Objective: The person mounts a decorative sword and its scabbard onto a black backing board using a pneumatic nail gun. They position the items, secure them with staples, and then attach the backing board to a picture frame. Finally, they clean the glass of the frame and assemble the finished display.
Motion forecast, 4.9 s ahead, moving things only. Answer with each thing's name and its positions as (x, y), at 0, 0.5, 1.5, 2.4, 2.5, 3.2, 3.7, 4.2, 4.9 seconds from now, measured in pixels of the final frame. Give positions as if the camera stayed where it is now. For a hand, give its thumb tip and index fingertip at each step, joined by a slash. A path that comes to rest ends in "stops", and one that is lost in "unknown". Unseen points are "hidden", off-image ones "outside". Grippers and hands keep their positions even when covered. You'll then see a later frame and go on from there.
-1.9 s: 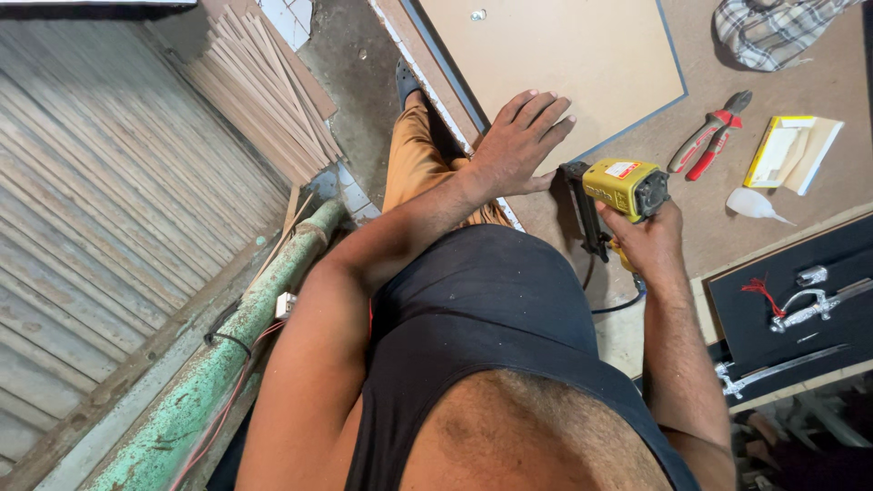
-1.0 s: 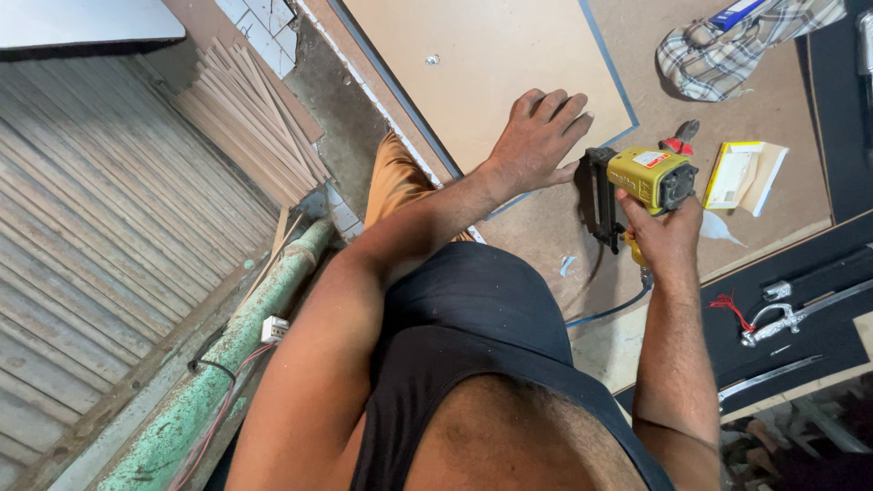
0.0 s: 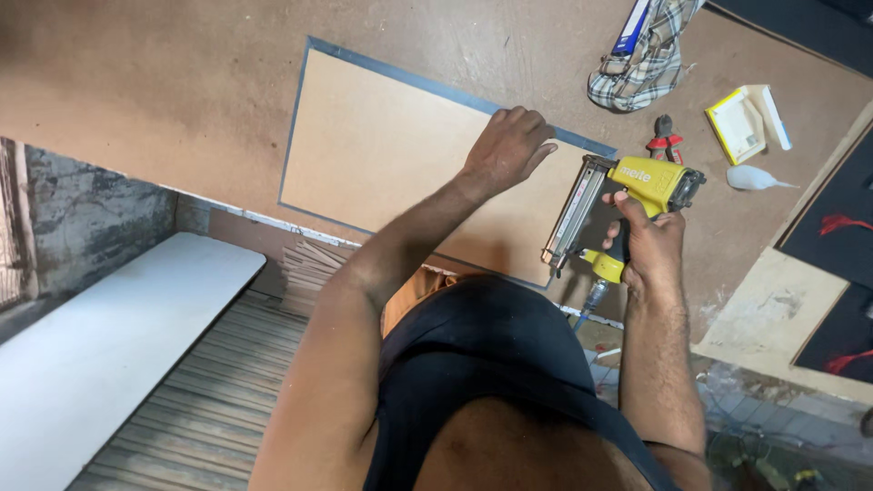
yellow pneumatic nail gun: (634, 194) (621, 186) (602, 170) (540, 159) (537, 157) (474, 160) (455, 160) (454, 151) (383, 123)
left hand: (552, 150)/(549, 138) (551, 145)/(549, 130) (541, 148)/(540, 130) (468, 132)/(466, 114) (468, 134)/(465, 117) (406, 131)/(406, 115) (397, 139)/(398, 123) (396, 135)/(397, 118) (372, 158)/(364, 135)
right hand: (620, 196)/(624, 185) (607, 182)/(609, 178) (585, 170)/(594, 163) (524, 161)/(531, 157) (519, 160)/(526, 158) (458, 162)/(466, 158) (438, 164)/(446, 160) (435, 161)/(444, 157) (370, 139)/(380, 120)

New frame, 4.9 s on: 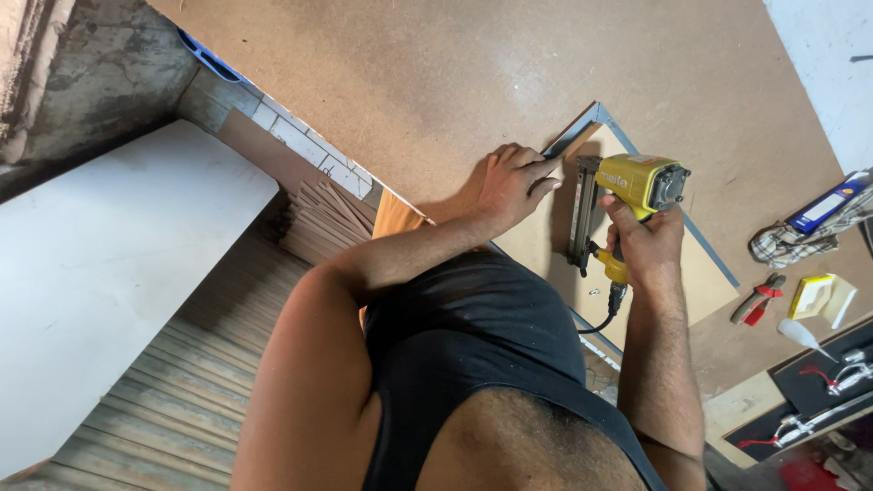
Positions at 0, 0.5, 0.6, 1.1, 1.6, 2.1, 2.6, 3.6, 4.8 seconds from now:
yellow pneumatic nail gun: (629, 191) (614, 187) (615, 189) (594, 230) (587, 224) (588, 253) (581, 274) (588, 316) (594, 317)
left hand: (555, 187)/(558, 160) (551, 188)/(547, 170) (553, 189)/(548, 172) (526, 209)/(528, 196) (521, 204)/(525, 192) (518, 217)/(535, 184) (523, 190)/(544, 188) (563, 249)/(592, 226) (578, 246)/(597, 240)
right hand: (606, 197)/(620, 182) (595, 196)/(604, 188) (596, 200)/(607, 191) (574, 238)/(582, 226) (571, 232)/(581, 220) (571, 262)/(584, 245) (558, 282)/(568, 274) (562, 307)/(571, 304) (566, 308)/(572, 304)

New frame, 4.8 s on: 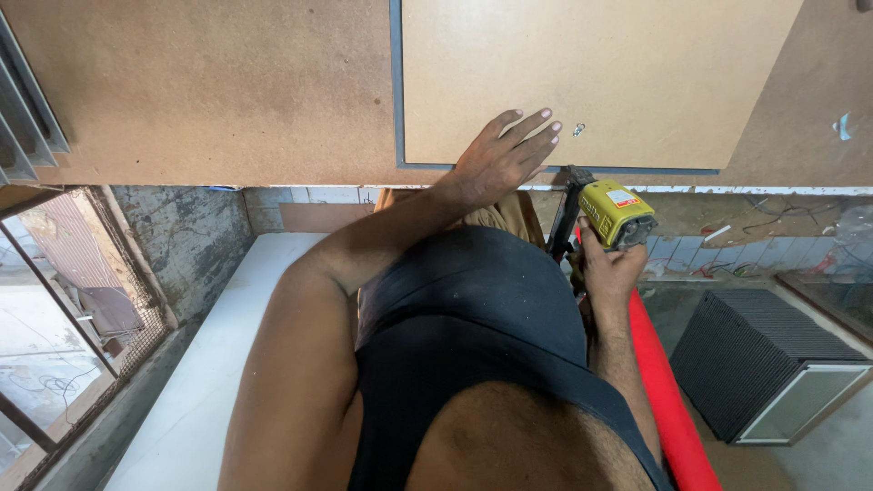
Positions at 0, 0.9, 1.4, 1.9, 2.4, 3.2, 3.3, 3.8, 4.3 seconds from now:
yellow pneumatic nail gun: (610, 217) (658, 218) (655, 216) (657, 211) (660, 205) (740, 113) (729, 126) stops
rectangular sword display frame with tan backing: (587, 65) (587, 65) (587, 65) (587, 65) (587, 65) (470, 66) (473, 69) outside (519, 49)
left hand: (540, 165)/(551, 146) (588, 169)/(619, 131) (587, 167)/(616, 129) (588, 166)/(615, 127) (581, 168)/(611, 127) (322, 61)/(291, 46) (324, 56)/(294, 48) outside (66, 13)/outside
right hand: (585, 227)/(595, 216) (628, 220)/(635, 212) (626, 221)/(636, 210) (628, 212)/(638, 201) (635, 213)/(647, 200) (650, 123)/(689, 87) (606, 106)/(647, 82) (686, 59)/(685, 50) (861, 232)/(811, 91)

